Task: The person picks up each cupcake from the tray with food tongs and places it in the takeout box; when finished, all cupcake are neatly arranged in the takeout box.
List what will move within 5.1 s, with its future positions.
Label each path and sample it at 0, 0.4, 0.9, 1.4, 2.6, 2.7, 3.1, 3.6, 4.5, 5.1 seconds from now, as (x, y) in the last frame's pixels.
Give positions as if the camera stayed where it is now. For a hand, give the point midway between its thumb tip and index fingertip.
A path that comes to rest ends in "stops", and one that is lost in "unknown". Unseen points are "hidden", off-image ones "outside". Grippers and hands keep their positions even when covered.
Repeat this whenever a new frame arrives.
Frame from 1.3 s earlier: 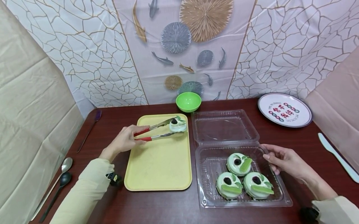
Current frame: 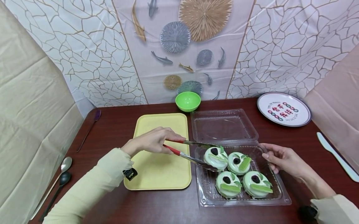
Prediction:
red-handled metal tongs: (190, 151) (192, 150) (194, 149) (194, 148) (194, 147) (194, 147) (195, 147) (196, 147) (198, 149) (192, 145)
green-frosted cupcake with dark berry: (216, 158) (217, 159) (217, 160) (216, 160) (213, 161) (213, 161) (213, 162) (215, 163) stops
left hand: (183, 146) (185, 145) (187, 143) (188, 142) (187, 140) (188, 140) (188, 140) (190, 140) (193, 143) (184, 141)

